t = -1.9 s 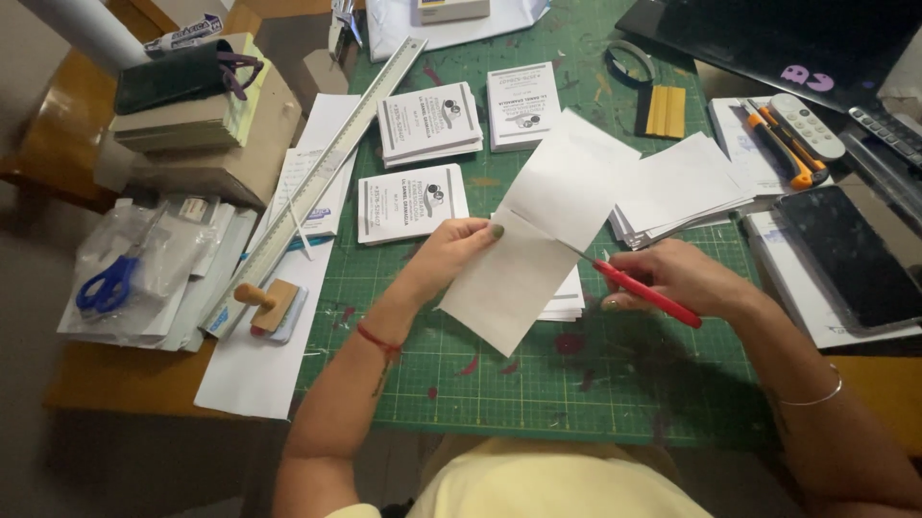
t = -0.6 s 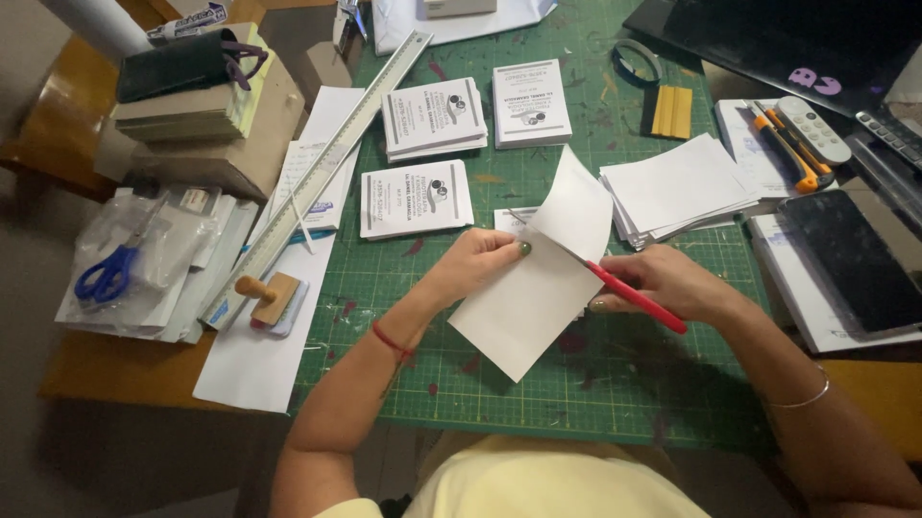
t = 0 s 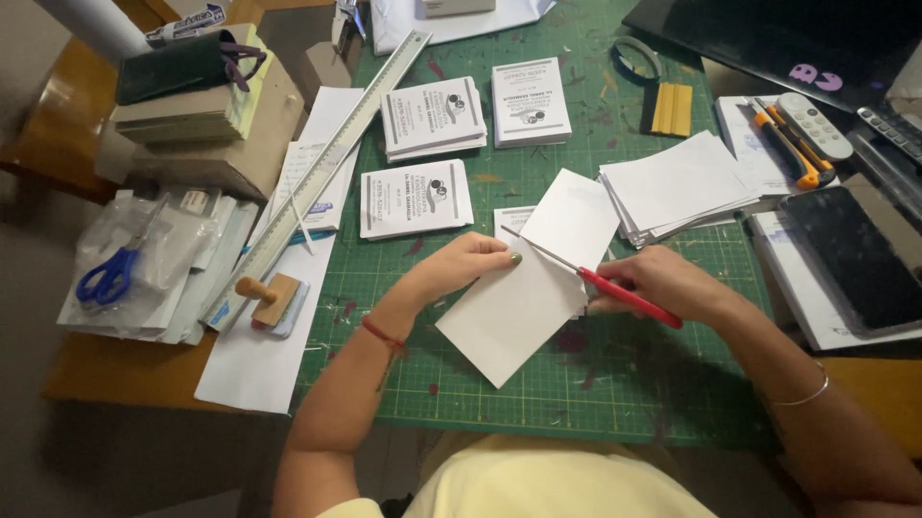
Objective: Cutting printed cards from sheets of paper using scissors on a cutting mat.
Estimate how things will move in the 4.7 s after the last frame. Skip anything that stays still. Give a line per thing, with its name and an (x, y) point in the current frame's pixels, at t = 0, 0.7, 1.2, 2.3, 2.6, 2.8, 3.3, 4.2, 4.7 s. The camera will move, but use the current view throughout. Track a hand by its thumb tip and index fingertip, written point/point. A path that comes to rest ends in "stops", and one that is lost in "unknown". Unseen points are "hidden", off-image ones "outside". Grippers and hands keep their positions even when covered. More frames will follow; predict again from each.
red-handled scissors: (598, 281) (687, 253) (708, 242) (809, 165) (841, 160) (826, 157) (778, 168) (640, 242) (612, 284)
folded printed paper sheet: (527, 279) (551, 224) (566, 226) (693, 186) stops
folded printed paper sheet: hidden hidden hidden (545, 248) (545, 248) (545, 248) (545, 248) (556, 225) (556, 242)
left hand: (517, 263)/(517, 278) (535, 174)/(534, 172) (552, 182)/(550, 173) (674, 135)/(684, 112) (694, 201)/(704, 173) (702, 502)/(841, 477) (599, 342)/(617, 257) (521, 226)/(519, 201) (525, 243)/(539, 221)
right hand: (594, 302)/(601, 300) (681, 278)/(678, 279) (698, 263)/(688, 256) (769, 188)/(769, 190) (793, 162)/(798, 167) (775, 164)/(783, 161) (732, 182)/(739, 177) (607, 253)/(618, 218) (601, 286)/(591, 262)

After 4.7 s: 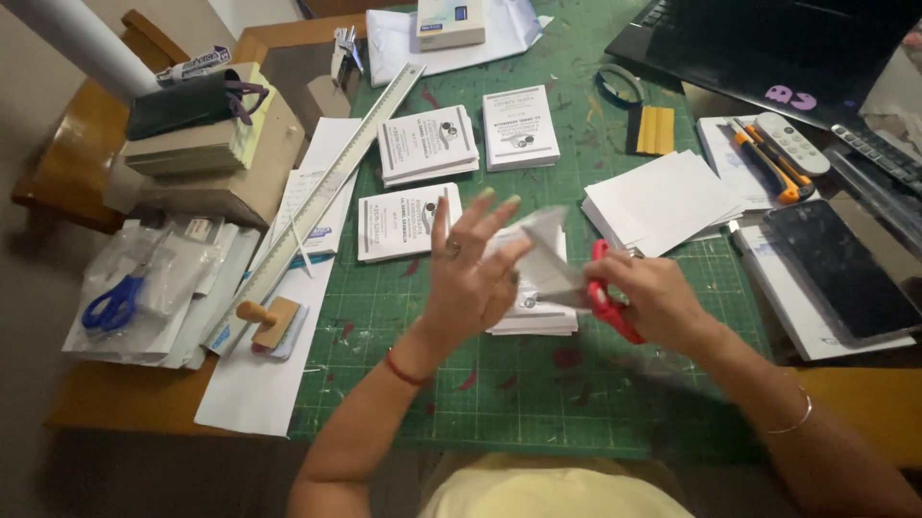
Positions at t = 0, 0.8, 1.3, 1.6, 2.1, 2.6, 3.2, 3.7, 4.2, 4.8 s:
red-handled scissors: (605, 299) (670, 253) (676, 257) (632, 294) (604, 287) stops
folded printed paper sheet: (545, 259) (545, 286) (494, 203) (509, 199) (542, 223) (542, 227) (540, 228) (533, 238) (518, 253) (521, 268)
left hand: (516, 261)/(529, 239) (482, 268)/(526, 266) (435, 224)/(459, 181) (455, 230)/(473, 179) (487, 259)/(507, 199) (491, 259)/(511, 200) (489, 264)/(511, 204) (486, 260)/(492, 186) (494, 228)/(508, 238) (512, 238)/(521, 259)
right hand: (594, 301)/(583, 278) (649, 274)/(647, 236) (656, 291)/(644, 278) (623, 327)/(611, 301) (589, 318)/(597, 302) (590, 318)/(594, 301) (593, 310)/(595, 302) (597, 306)/(597, 302) (601, 307)/(598, 304) (590, 309)/(591, 304)

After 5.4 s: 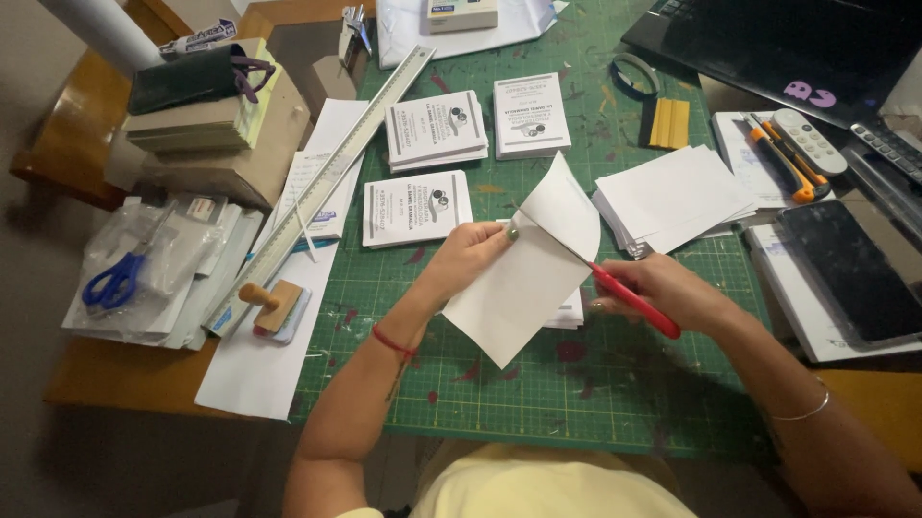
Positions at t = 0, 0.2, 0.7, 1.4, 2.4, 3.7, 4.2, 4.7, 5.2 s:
red-handled scissors: (608, 281) (603, 281) (601, 279) (604, 300) (601, 320) (647, 265) (620, 282) (623, 260) (622, 275)
folded printed paper sheet: (530, 262) (534, 270) (536, 270) (514, 244) (683, 199) stops
folded printed paper sheet: (566, 311) (566, 311) (566, 311) (566, 311) (566, 311) (547, 272) (547, 158) (569, 187) (566, 193)
left hand: (522, 229)/(525, 257) (532, 240)/(530, 266) (529, 239)/(534, 263) (514, 192)/(519, 196) (683, 151)/(665, 157) (542, 271)/(539, 250) (489, 203)/(468, 176) (535, 244)/(490, 168) (418, 173)/(466, 170)
right hand: (600, 302)/(598, 300) (594, 304)/(593, 301) (592, 304)/(595, 303) (591, 316)/(596, 313) (590, 332)/(597, 318) (632, 291)/(629, 270) (604, 305)/(608, 303) (603, 285)/(607, 284) (614, 297)/(611, 288)

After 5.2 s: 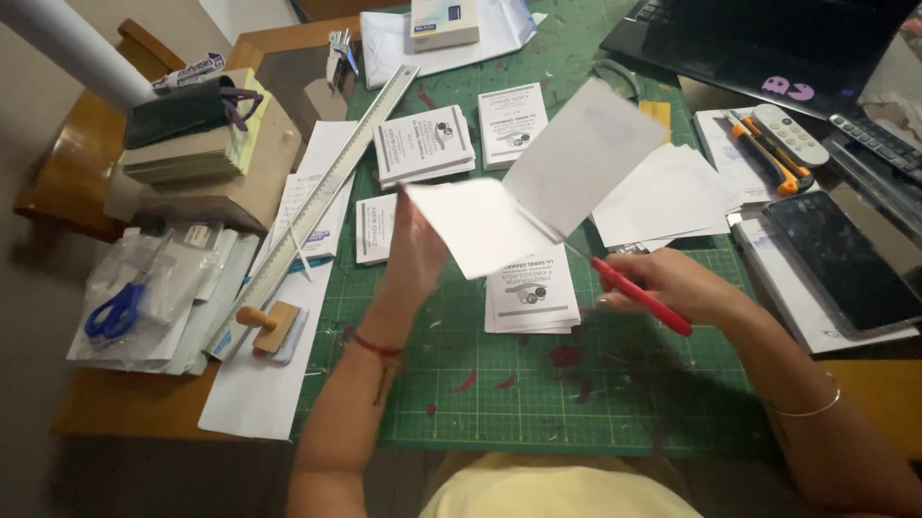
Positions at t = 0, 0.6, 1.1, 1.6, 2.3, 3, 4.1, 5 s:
folded printed paper sheet: (536, 201) (513, 243) (520, 232) (523, 230) (525, 234) (519, 238) (505, 283) (500, 296)
left hand: (404, 188)/(453, 183) (484, 256)/(496, 207) (482, 269)/(502, 201) (483, 270)/(505, 201) (484, 271)/(506, 202) (484, 272)/(508, 203) (499, 272)/(523, 214) (502, 272)/(524, 210)
right hand: (605, 299)/(603, 290) (610, 309)/(609, 291) (599, 317)/(601, 303) (599, 317)/(596, 301) (601, 313)/(601, 300) (611, 313)/(611, 305) stops

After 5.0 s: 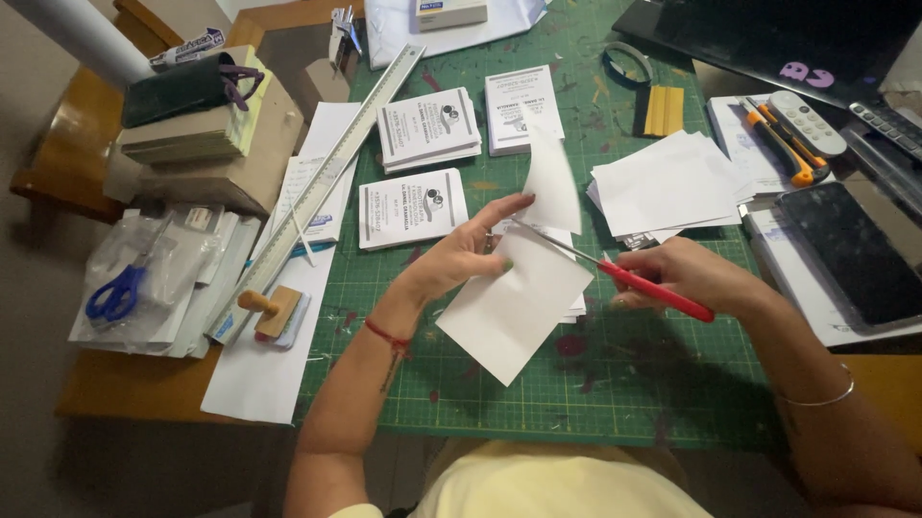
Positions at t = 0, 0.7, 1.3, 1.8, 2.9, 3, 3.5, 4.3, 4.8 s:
red-handled scissors: (619, 273) (661, 257) (735, 174) (645, 225) outside outside (766, 184) (722, 200) (747, 181)
folded printed paper sheet: (519, 288) (508, 292) (525, 300) (579, 262) (682, 165) (678, 176) (686, 188) (671, 191) (685, 182)
cut paper card: hidden (545, 151) (648, 187) (586, 259) (689, 162) (685, 173) (692, 185) (677, 188) (694, 179)
left hand: (508, 261)/(532, 197) (499, 253)/(517, 183) (513, 273)/(538, 217) (532, 251)/(540, 214) (628, 159)/(645, 131) (636, 161)/(648, 143) (674, 167)/(653, 140) (642, 162)/(638, 137) (684, 514)/(828, 472)
right hand: (615, 306)/(613, 294) (646, 271)/(639, 256) (650, 204)/(661, 172) (605, 251)/(602, 229) (857, 147)/(875, 138) (847, 146)/(865, 136) (732, 179)/(740, 187) (695, 200)/(693, 200) (707, 186)/(703, 193)

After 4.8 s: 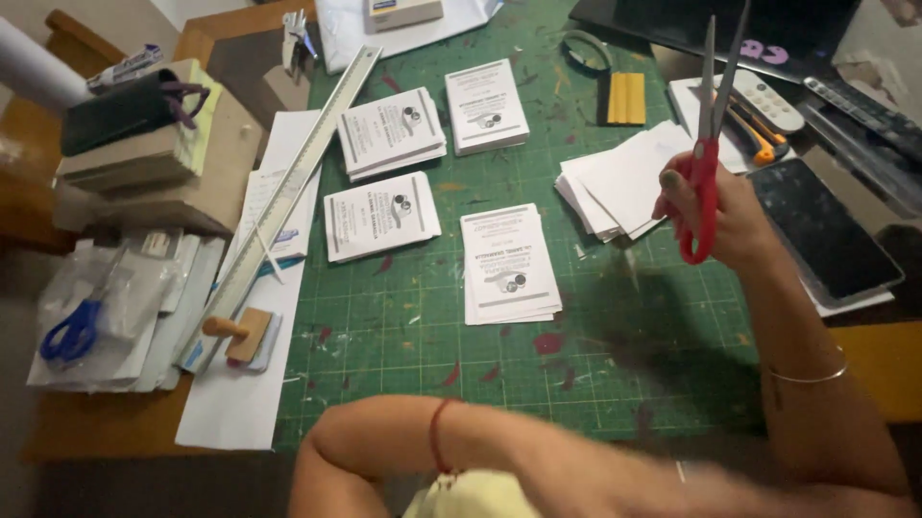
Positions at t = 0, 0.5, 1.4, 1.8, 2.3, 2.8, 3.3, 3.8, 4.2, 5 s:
red-handled scissors: (705, 165) (673, 172) (605, 229) (614, 254) (632, 253) (658, 213) (591, 272) stops
folded printed paper sheet: (509, 262) (509, 262) (525, 227) (529, 236) (515, 259) (470, 198) (498, 233) stops
left hand: outside/(795, 461) (547, 321)/(543, 227) (480, 221)/(486, 215) (462, 221)/(464, 181) (470, 245)/(482, 218) (440, 215)/(441, 165) (452, 240)/(470, 177) (458, 249)/(474, 183) stops
right hand: (665, 173)/(663, 180) (642, 190)/(638, 193) (575, 248)/(579, 216) (588, 265)/(583, 235) (602, 220)/(604, 234) (621, 226)/(619, 202) (581, 305)/(580, 276) (572, 301)/(578, 283) stops

